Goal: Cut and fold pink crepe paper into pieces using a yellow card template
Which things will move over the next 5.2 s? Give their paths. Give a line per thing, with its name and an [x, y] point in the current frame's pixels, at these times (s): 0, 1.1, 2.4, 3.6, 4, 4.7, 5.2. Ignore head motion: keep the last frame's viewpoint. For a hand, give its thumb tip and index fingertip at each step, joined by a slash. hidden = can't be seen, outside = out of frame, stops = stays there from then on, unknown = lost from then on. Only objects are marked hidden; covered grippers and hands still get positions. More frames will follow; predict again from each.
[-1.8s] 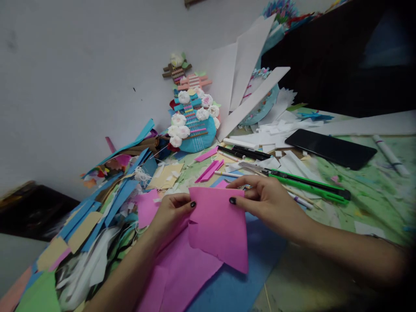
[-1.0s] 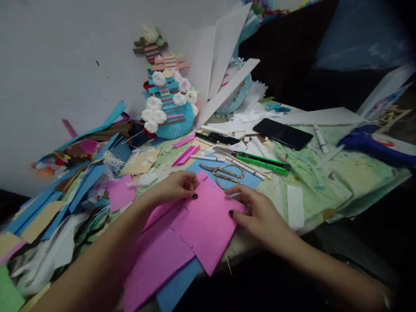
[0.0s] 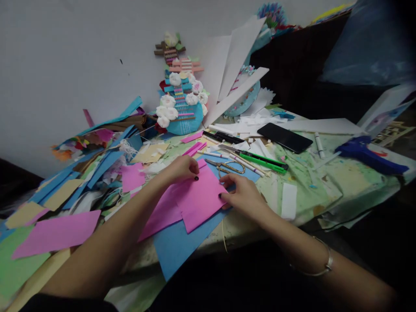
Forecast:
large pink crepe paper sheet: [185, 201] [196, 207] [193, 210] [194, 208] [193, 209] [193, 209] [191, 212]
green utility knife: [260, 159] [260, 159] [261, 135] [295, 204] [295, 209] [293, 209] [290, 219]
left hand: [201, 175]/[199, 170] [208, 183]/[209, 180] [209, 185]/[210, 182] [210, 184]/[210, 181] [209, 185]/[209, 181] [209, 184]/[210, 182] [209, 188]/[210, 186]
right hand: [223, 195]/[218, 184] [247, 198]/[228, 186] [263, 138]/[263, 135] [306, 212]/[293, 200] [308, 218]/[293, 205] [308, 219]/[290, 206] [307, 227]/[287, 214]

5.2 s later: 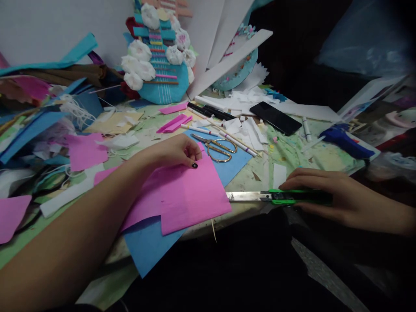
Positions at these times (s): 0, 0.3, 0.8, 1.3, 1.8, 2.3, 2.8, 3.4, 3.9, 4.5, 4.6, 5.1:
green utility knife: [281, 198] [285, 204] [283, 203] [286, 208] [284, 207] [284, 208] [285, 202] [284, 202] [281, 204] [276, 206] [275, 207] [269, 206]
right hand: [299, 205]/[281, 193] [306, 214]/[287, 199] [301, 212]/[285, 199] [307, 219]/[291, 204] [305, 218]/[290, 204] [309, 221]/[294, 206] [306, 214]/[293, 199] [306, 215]/[293, 199] [303, 217]/[289, 202] [298, 217]/[283, 203] [294, 217]/[281, 203] [292, 214]/[275, 199]

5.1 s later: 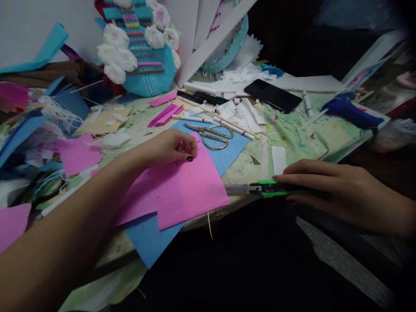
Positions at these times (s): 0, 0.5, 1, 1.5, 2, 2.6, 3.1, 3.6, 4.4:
large pink crepe paper sheet: [170, 187] [173, 187] [169, 190] [167, 191] [166, 189] [167, 190] [166, 189] [167, 190] [163, 197]
green utility knife: [270, 188] [266, 202] [252, 205] [249, 207] [241, 213] [235, 223] [219, 229] [225, 232] [222, 247]
left hand: [188, 157]/[192, 158] [200, 163]/[194, 163] [214, 185]/[201, 159] [214, 186]/[200, 159] [214, 186]/[201, 159] [214, 188]/[201, 158] [215, 188]/[202, 158] [214, 187]/[200, 158] [210, 183]/[198, 163]
right hand: [293, 194]/[275, 181] [294, 208]/[273, 195] [275, 212]/[254, 199] [269, 211]/[253, 201] [263, 220]/[246, 207] [259, 233]/[242, 219] [239, 241]/[224, 222] [244, 245]/[228, 227] [246, 265]/[234, 239]

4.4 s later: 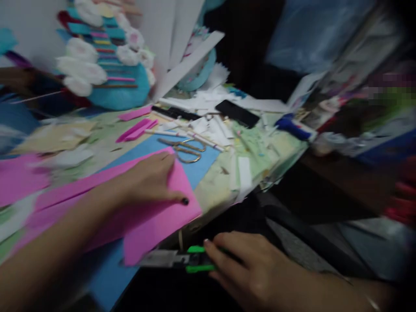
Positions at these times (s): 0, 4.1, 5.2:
large pink crepe paper sheet: [133, 217] [111, 220] [100, 206]
green utility knife: [195, 259] [242, 153] [229, 150]
yellow card template: hidden [182, 207] [127, 246]
left hand: [186, 196]/[172, 176] [196, 238]/[203, 220] [93, 297]/[128, 271]
right hand: [217, 272]/[207, 249] [244, 159]/[240, 144] [158, 170]/[149, 171]

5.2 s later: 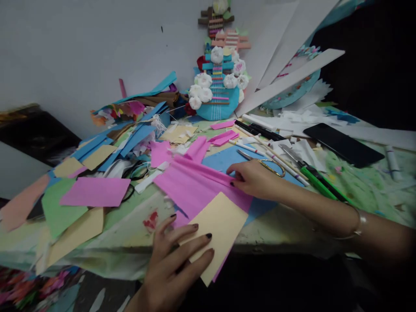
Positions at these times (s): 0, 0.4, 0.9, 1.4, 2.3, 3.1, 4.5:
large pink crepe paper sheet: [198, 192] [233, 185] [233, 185] [233, 182] [231, 183] stops
yellow card template: [213, 234] [228, 225] [230, 228] [230, 230] [236, 232] stops
left hand: [195, 257]/[210, 254] [200, 247]/[215, 236] [199, 259]/[219, 245] [203, 256]/[219, 247] [204, 257]/[218, 240] [207, 252]/[217, 243] [204, 249]/[216, 248]
right hand: [236, 180]/[227, 177] [276, 199]/[266, 186] [280, 203]/[267, 198] [282, 211]/[264, 205] [272, 242]/[257, 208] [273, 246]/[255, 211] [270, 239]/[253, 210]

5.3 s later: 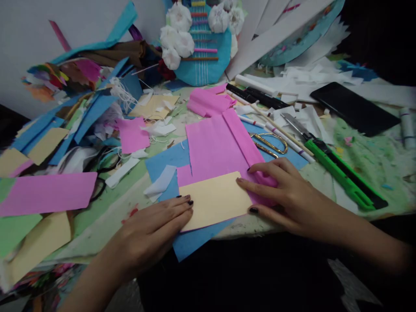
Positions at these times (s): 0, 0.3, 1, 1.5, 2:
left hand: [174, 224]/[192, 217] [197, 231]/[199, 214] [237, 251]/[233, 199] [255, 250]/[233, 199] [289, 246]/[237, 180]
right hand: [254, 208]/[239, 184] [255, 206]/[238, 185] [255, 204]/[239, 184] [254, 203]/[239, 178] [266, 199]/[246, 174]

